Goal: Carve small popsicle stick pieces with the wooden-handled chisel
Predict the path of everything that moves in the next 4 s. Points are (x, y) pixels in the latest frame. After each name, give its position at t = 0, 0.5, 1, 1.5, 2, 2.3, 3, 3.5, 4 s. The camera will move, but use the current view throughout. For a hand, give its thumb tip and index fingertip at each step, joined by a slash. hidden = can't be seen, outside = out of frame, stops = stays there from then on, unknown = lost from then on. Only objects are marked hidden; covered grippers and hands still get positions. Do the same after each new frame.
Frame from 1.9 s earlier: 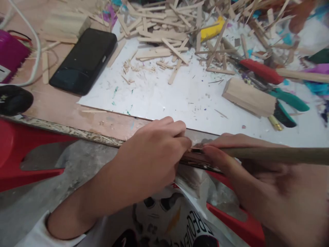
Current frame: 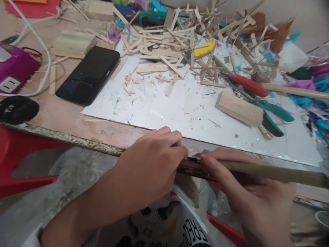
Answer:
wooden-handled chisel: (260, 170) (244, 164) (248, 165) (244, 162) (248, 155) (250, 150) (254, 150) (251, 157) (248, 156)
right hand: (203, 156)/(203, 164) (203, 155)/(209, 153) (198, 156)/(198, 163) (204, 149)/(207, 156) unknown

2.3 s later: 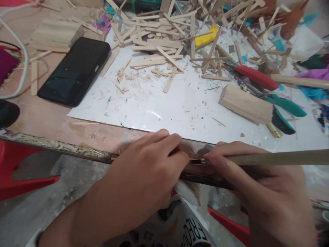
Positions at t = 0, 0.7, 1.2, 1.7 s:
wooden-handled chisel: (265, 158) (269, 157) (265, 165) (261, 164)
right hand: (205, 163)/(211, 160) (214, 150)/(215, 158) (210, 153)/(213, 160) (209, 154)/(213, 164)

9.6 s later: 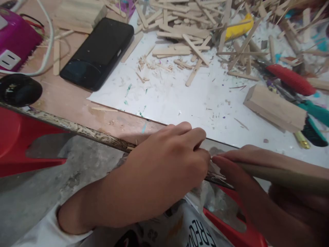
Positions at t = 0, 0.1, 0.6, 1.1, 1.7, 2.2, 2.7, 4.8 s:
wooden-handled chisel: hidden hidden hidden hidden (277, 136) (260, 123) (281, 135) (294, 188)
left hand: (194, 154)/(193, 171) (194, 156)/(195, 168) (191, 157)/(197, 165) (192, 154)/(194, 169) (192, 153)/(199, 167) (195, 150)/(205, 161) (196, 151)/(202, 164) (189, 158)/(196, 172)

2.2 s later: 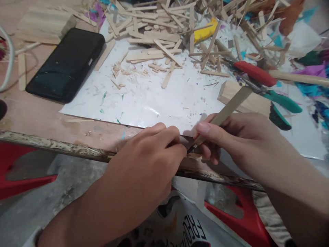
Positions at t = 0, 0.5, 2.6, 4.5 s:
wooden-handled chisel: (220, 118) (238, 127) (255, 172) (275, 192)
left hand: (174, 150)/(185, 158) (174, 151)/(183, 162) (171, 157)/(177, 171) (176, 152)/(180, 161)
right hand: (187, 122)/(206, 157) (196, 131)/(200, 151) (213, 162)/(209, 161) (230, 176)/(226, 165)

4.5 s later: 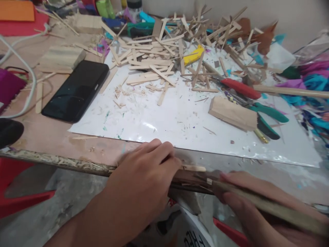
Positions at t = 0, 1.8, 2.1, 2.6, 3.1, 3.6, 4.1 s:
wooden-handled chisel: (262, 202) hidden hidden (244, 189) (247, 170) (249, 178) (237, 154)
small popsicle stick piece: (191, 167) (185, 161) (186, 161) (189, 162) (188, 163) stops
left hand: (172, 164)/(176, 174) (165, 165)/(173, 184) (164, 166)/(173, 184) (170, 168)/(173, 186) (168, 168)/(176, 181) (167, 168)/(172, 183) (167, 171)/(173, 181)

